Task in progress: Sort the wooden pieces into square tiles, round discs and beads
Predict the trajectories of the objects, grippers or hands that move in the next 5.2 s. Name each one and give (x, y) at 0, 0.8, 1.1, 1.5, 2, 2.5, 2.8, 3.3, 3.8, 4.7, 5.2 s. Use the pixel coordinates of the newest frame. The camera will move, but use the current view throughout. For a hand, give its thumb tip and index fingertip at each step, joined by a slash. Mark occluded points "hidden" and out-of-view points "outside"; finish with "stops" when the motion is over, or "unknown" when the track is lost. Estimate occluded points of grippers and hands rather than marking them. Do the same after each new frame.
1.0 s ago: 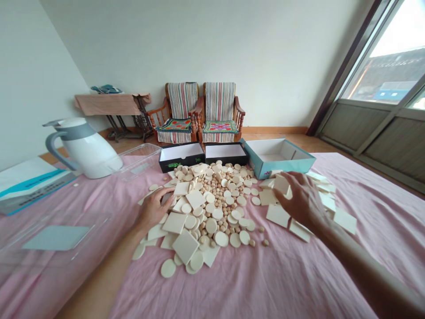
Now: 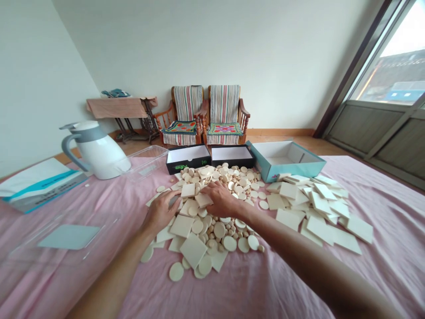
square wooden tile: (204, 200) (244, 217) (253, 207) (275, 186) hidden hidden hidden hidden hidden hidden hidden
square wooden tile: (188, 190) (188, 190) (188, 190) (188, 190) (184, 189) (240, 193) (292, 184) hidden hidden hidden hidden
square wooden tile: (182, 225) (182, 225) (182, 225) (182, 225) (182, 225) (182, 225) (182, 225) (181, 227) (189, 208) (186, 209) (215, 188)
left hand: (180, 198)/(182, 193) (184, 203)/(182, 188) (182, 200)/(180, 187) (174, 194)/(178, 188) (167, 194)/(172, 187) (175, 197)/(176, 191) (178, 198)/(178, 193) (165, 192)/(167, 187) (168, 194)/(170, 189) stops
right hand: (209, 207)/(201, 195) (251, 227)/(240, 208) (256, 215)/(252, 197) (270, 189)/(269, 177) (187, 197)/(182, 185) (240, 200)/(236, 182) (282, 182)/(284, 168) (186, 242)/(183, 228) (211, 212)/(201, 210) (186, 215)/(189, 204) (212, 196)/(215, 181)

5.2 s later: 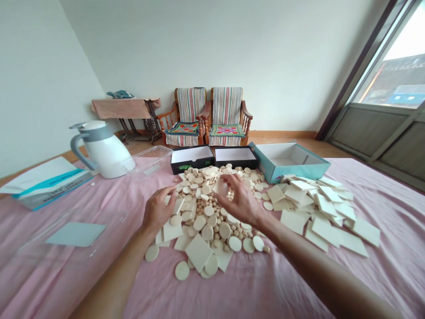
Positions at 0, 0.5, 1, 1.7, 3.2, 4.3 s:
square wooden tile: (221, 188) (278, 192) hidden hidden hidden hidden
right hand: (218, 195)/(221, 181) (281, 193)/(277, 181) (272, 205)/(269, 199) (266, 204)/(264, 203) (198, 273)/(190, 254) (223, 272)/(216, 255)

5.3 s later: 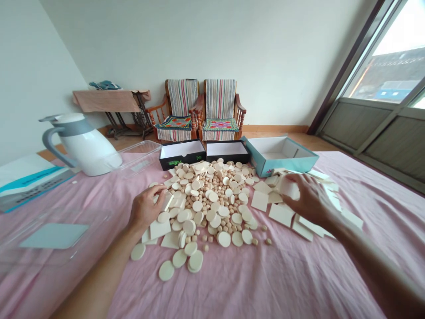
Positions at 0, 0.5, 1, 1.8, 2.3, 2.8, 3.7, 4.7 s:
left hand: (165, 192)/(166, 188) (162, 190)/(164, 186) (165, 191)/(167, 187) (165, 192)/(167, 189) (165, 192)/(167, 189) (166, 192)/(168, 189) (166, 193)/(168, 189) (198, 173)/(199, 158)
right hand: (282, 194)/(285, 179) (251, 183)/(251, 182) (236, 186)/(235, 182) (237, 161)/(243, 166) (236, 165)/(244, 167) unknown

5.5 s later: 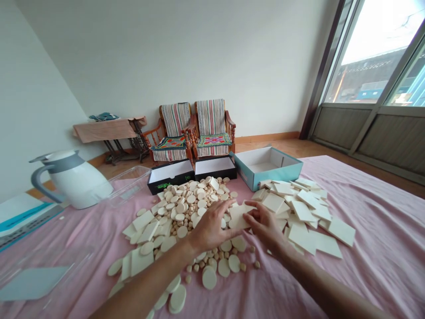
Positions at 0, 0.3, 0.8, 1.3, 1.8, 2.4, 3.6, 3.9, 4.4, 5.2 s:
square wooden tile: (240, 216) (280, 187) hidden hidden hidden hidden hidden hidden hidden hidden
square wooden tile: (214, 183) (215, 183) (217, 181) (269, 188) hidden hidden hidden hidden hidden hidden
square wooden tile: (148, 232) (148, 232) (148, 232) (148, 232) (148, 232) hidden (146, 213) (174, 211) (248, 209) hidden
square wooden tile: hidden hidden hidden hidden hidden (148, 234) (148, 234) (148, 234) (148, 234) (170, 223)
left hand: (238, 225)/(236, 199) (215, 188)/(218, 181) (222, 184)/(220, 177) (256, 185)/(254, 174) (206, 199)/(207, 194) (155, 208)/(160, 204) (155, 220)/(157, 203) (184, 220)/(185, 197) (224, 247)/(223, 215) (169, 233)/(171, 216)
right hand: (245, 210)/(245, 202) (282, 184)/(284, 179) (259, 202)/(254, 198) (281, 190)/(277, 186) (267, 199)/(261, 195) (245, 225)/(241, 213) (262, 201)/(259, 194) (252, 211)/(247, 205) (254, 207)/(252, 201) (265, 200)/(262, 194)

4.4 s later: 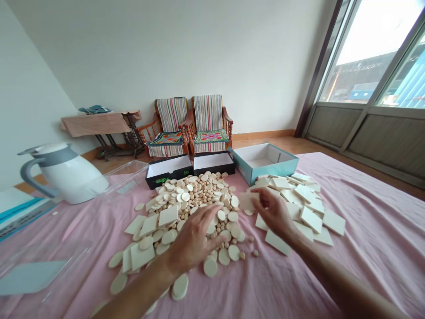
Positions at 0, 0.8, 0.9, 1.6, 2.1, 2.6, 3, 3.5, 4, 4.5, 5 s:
square wooden tile: (169, 215) (168, 217) (174, 215) (278, 182) hidden hidden hidden hidden hidden hidden hidden
square wooden tile: (142, 255) (142, 255) (142, 255) (142, 255) (142, 255) (137, 259) (194, 210) (256, 187) hidden hidden hidden
square wooden tile: (128, 259) (128, 259) (128, 259) (128, 259) (128, 259) (128, 259) (128, 259) (128, 259) (126, 265) (232, 199) hidden
round wooden disc: hidden hidden hidden hidden (248, 213) (248, 213) (248, 213) (248, 213) (248, 213) (246, 208) (243, 203)
left hand: (224, 237)/(223, 208) (169, 227)/(170, 209) (175, 226)/(177, 207) (172, 221)/(172, 210) (132, 220)/(134, 219) (129, 223)/(130, 224) (130, 223)/(131, 223) (131, 221)/(134, 220) (124, 220)/(133, 221) (127, 219)/(132, 220) (128, 220)/(132, 221)
right hand: (253, 200)/(251, 195) (263, 193)/(260, 188) (254, 200)/(251, 195) (284, 180)/(284, 176) (212, 236)/(205, 235) (139, 274)/(132, 253) (189, 220)/(190, 198) (245, 186)/(243, 177) (130, 275)/(128, 260) (231, 203)/(228, 191) (249, 213)/(241, 213)

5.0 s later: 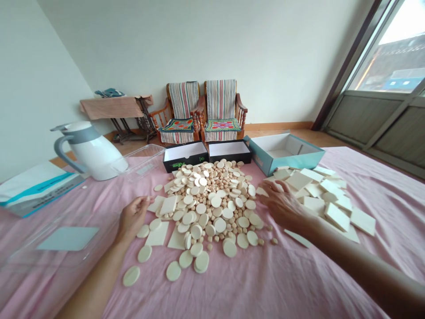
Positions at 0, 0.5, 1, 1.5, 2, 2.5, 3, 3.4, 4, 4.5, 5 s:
square wooden tile: (168, 206) (168, 206) (168, 206) (172, 204) (290, 176) hidden hidden hidden hidden hidden hidden
square wooden tile: (157, 205) (157, 205) (157, 205) (157, 205) (156, 205) (165, 203) (252, 183) hidden hidden hidden hidden
square wooden tile: (157, 234) (157, 234) (157, 234) (157, 234) (157, 234) (157, 234) (157, 234) (157, 234) (156, 238) (155, 237) (158, 243)
left hand: (150, 198)/(153, 199) (151, 198)/(153, 199) (151, 199)/(154, 200) (153, 201)/(153, 198) (157, 202)/(156, 195) (161, 201)/(157, 189) (151, 197)/(150, 192) (148, 197)/(147, 194) (146, 196)/(148, 197) (147, 197)/(148, 197) (152, 199)/(153, 200)
right hand: (268, 202)/(259, 201) (259, 197)/(252, 193) (187, 212)/(183, 210) (174, 214)/(176, 198) (282, 176)/(285, 161) (196, 207)/(191, 195) (257, 182)/(255, 184) (295, 163)/(294, 159) (160, 240)/(160, 230) (157, 247)/(162, 230) (151, 257)/(161, 227)

